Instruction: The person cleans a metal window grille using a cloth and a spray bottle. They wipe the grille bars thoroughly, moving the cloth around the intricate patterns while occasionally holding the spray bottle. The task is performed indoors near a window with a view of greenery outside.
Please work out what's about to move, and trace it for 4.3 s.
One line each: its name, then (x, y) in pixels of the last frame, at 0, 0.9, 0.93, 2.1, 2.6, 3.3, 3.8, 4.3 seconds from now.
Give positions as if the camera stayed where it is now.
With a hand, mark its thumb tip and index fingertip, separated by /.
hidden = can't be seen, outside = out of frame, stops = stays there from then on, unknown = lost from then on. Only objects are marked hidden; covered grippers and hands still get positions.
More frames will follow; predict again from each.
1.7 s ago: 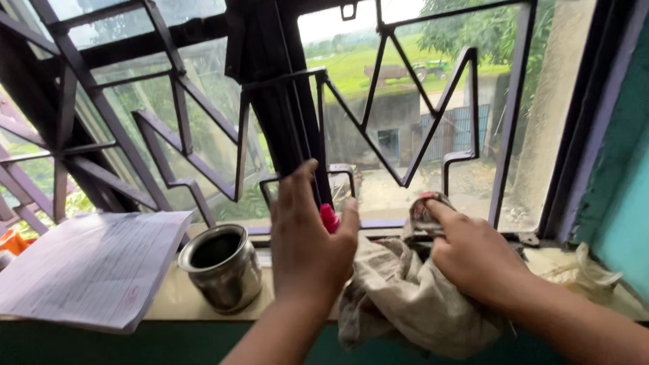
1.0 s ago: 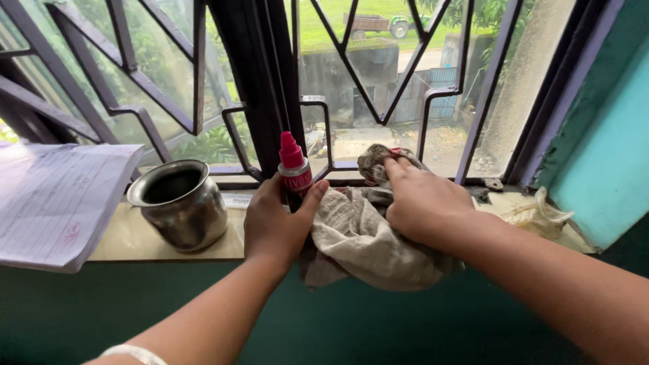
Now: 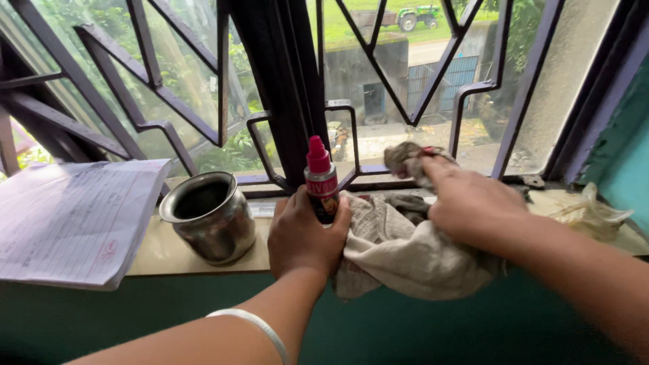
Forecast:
beige cloth with red stripe: (406, 243) (387, 252) (389, 253) (383, 263) (459, 178) (455, 196) (460, 161) (464, 159)
small bottle with pink cap: (321, 182) (319, 185) (318, 185) (322, 190) stops
left hand: (344, 201)/(318, 199) (343, 201)/(315, 197) (343, 203)/(315, 198) (346, 205)/(319, 199) (338, 210)/(312, 209) (340, 210)/(313, 206) (336, 210)/(312, 210) (336, 215)/(310, 206)
right hand: (447, 211)/(422, 160) (378, 202)/(374, 164) (385, 201)/(379, 168) (382, 211)/(386, 180) (512, 82)/(517, 38) (475, 124)/(481, 118) outside outside

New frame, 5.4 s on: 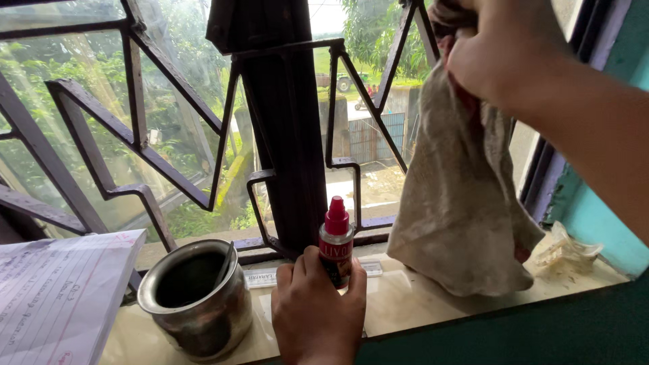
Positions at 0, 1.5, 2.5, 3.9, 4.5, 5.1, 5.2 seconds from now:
beige cloth with red stripe: (461, 193) (437, 224) (417, 287) (401, 284) (399, 295) (425, 306) (474, 264)
left hand: (353, 264)/(322, 261) (352, 263)/(318, 259) (353, 264)/(314, 256) (342, 271)/(309, 265) stops
right hand: (452, 29)/outside (452, 105)/(437, 107) (415, 218)/(417, 190) (352, 182)/(339, 121) (394, 263)/(365, 218) (410, 261)/(383, 214) (386, 260)/(365, 219)

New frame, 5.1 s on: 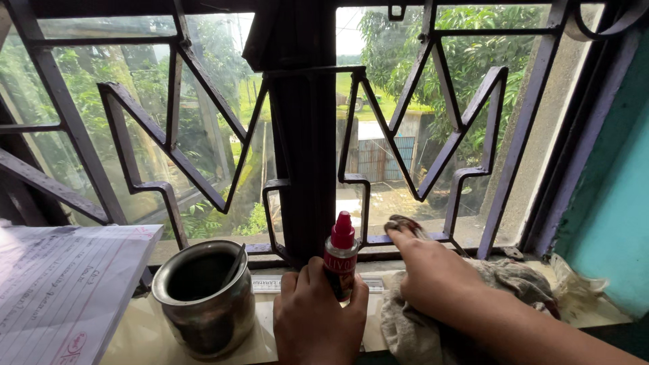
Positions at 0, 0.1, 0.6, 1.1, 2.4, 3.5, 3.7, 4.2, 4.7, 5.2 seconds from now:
beige cloth with red stripe: (431, 324) (482, 287) (445, 323) (438, 318) (497, 297) (529, 207) (518, 221) (518, 240) (509, 266) (547, 218)
small bottle with pink cap: (341, 260) (340, 259) (332, 259) (312, 263) (326, 263) stops
left hand: (356, 278)/(326, 272) (356, 281)/(326, 273) (351, 278)/(321, 268) (337, 277)/(296, 248) (456, 154)/(410, 117) (473, 143)/(473, 112) (474, 141)/(473, 110) (478, 140)/(476, 109) (480, 138)/(481, 106) (481, 150)/(482, 105)
right hand: (419, 279)/(394, 231) (396, 275)/(377, 234) (440, 276)/(426, 224) (441, 271)/(410, 237) (428, 220)/(431, 228) (539, 73)/(537, 61) (520, 96)/(518, 82) (522, 120)/(516, 90) (505, 186)/(503, 150) (575, 79)/(582, 62)

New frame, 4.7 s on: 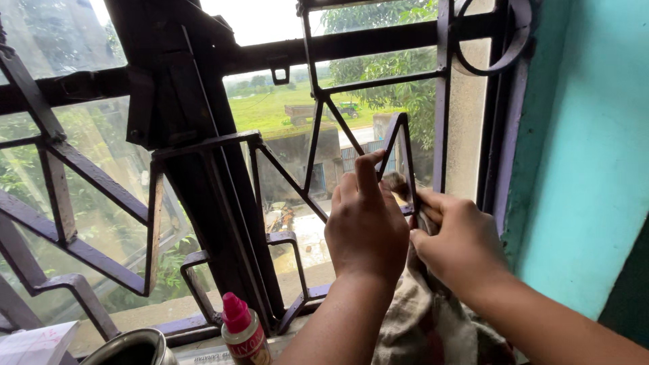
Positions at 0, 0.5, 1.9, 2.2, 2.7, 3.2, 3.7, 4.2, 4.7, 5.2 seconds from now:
beige cloth with red stripe: (431, 314) (460, 261) (442, 325) (453, 275) (449, 325) (432, 346) (427, 347) (409, 352) outside (400, 355)
left hand: (382, 190)/(375, 161) (386, 201)/(376, 160) (387, 210)/(375, 162) (383, 214)/(370, 160) (388, 214)/(374, 161) (393, 212)/(372, 159) (383, 215)/(379, 164) (332, 230)/(328, 194) (338, 232)/(319, 227) (338, 234)/(319, 222)
right hand: (420, 230)/(418, 191) (463, 123)/(467, 106) (445, 207)/(451, 203) (448, 130)/(455, 120) (458, 206)/(461, 196) (398, 210)/(415, 176) (414, 267)/(411, 248) (376, 188)/(378, 160) (342, 288)/(347, 261) (385, 228)/(375, 211)

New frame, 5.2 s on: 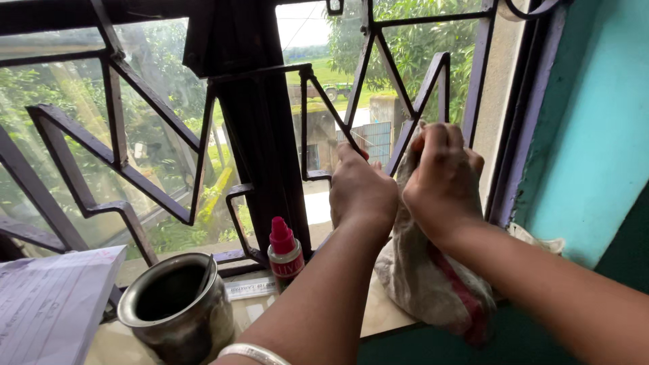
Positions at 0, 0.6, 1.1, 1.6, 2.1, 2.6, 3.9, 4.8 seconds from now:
beige cloth with red stripe: (436, 274) (441, 252) (438, 245) (438, 264) (433, 260) (439, 244) (421, 281) (419, 267)
right hand: (424, 162)/(416, 144) (470, 159)/(475, 134) (442, 167)/(446, 124) (445, 202)/(451, 174) (427, 174)/(422, 148) (464, 149)/(466, 114) (413, 198)/(403, 185) (409, 182)/(410, 164)

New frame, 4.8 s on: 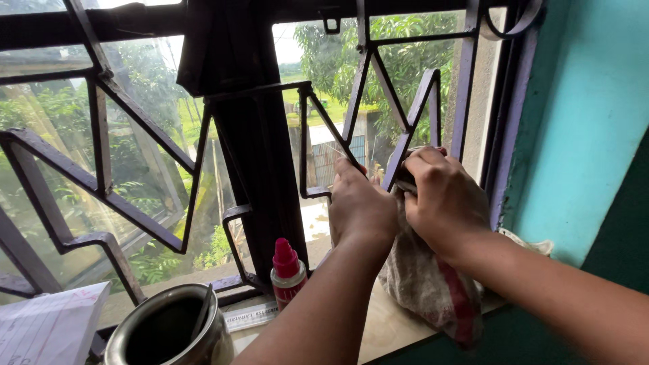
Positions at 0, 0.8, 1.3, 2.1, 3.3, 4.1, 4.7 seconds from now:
beige cloth with red stripe: (426, 274) (447, 232) (432, 237) (418, 282) (407, 248) (423, 237) (403, 223)
left hand: (373, 184)/(344, 169) (370, 182)/(350, 172) (373, 179)/(350, 171) (374, 176)/(356, 170) (342, 172)/(347, 181) (340, 176)/(294, 151) (315, 182)/(278, 151)
right hand: (409, 191)/(409, 173) (427, 167)/(442, 130) (424, 163)/(429, 141) (409, 212)/(395, 193) (383, 176)/(384, 153) (386, 168)/(384, 154) (367, 138)/(364, 125)

